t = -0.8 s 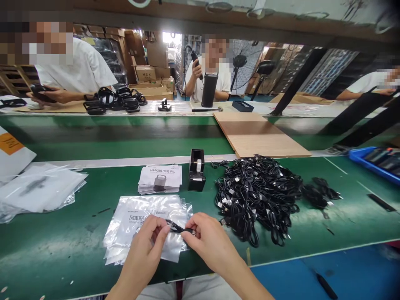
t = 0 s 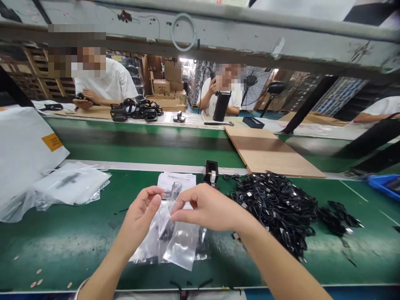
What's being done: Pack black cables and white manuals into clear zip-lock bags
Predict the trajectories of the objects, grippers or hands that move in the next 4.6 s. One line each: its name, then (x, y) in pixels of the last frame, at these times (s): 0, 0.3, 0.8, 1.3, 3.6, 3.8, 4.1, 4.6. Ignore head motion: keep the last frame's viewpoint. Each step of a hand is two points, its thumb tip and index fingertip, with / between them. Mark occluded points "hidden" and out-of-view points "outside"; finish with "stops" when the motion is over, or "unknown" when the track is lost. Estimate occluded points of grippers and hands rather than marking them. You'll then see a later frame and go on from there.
white Thunder Trail Pro manual: (162, 221) (192, 251) (186, 221) (183, 228) hidden hidden hidden hidden
clear zip-lock bag: (162, 225) (193, 253) (186, 222) (182, 230) hidden hidden hidden hidden
coiled black cable: (168, 229) (196, 261) (180, 233) (184, 238) hidden hidden hidden hidden
white Thunder Trail Pro manual: (177, 183) (177, 183) (177, 183) (177, 183) (175, 184) (168, 217) (194, 242) (227, 241)
left hand: (160, 196)/(165, 195) (187, 239)/(189, 227) (175, 214)/(178, 220) (162, 198)/(175, 197) unknown
right hand: (173, 219)/(171, 225) (203, 250)/(202, 249) (210, 219)/(208, 195) (210, 214)/(198, 219) (186, 189)/(186, 193) (179, 216)/(171, 216) (214, 233)/(211, 227) (245, 239)/(244, 249)

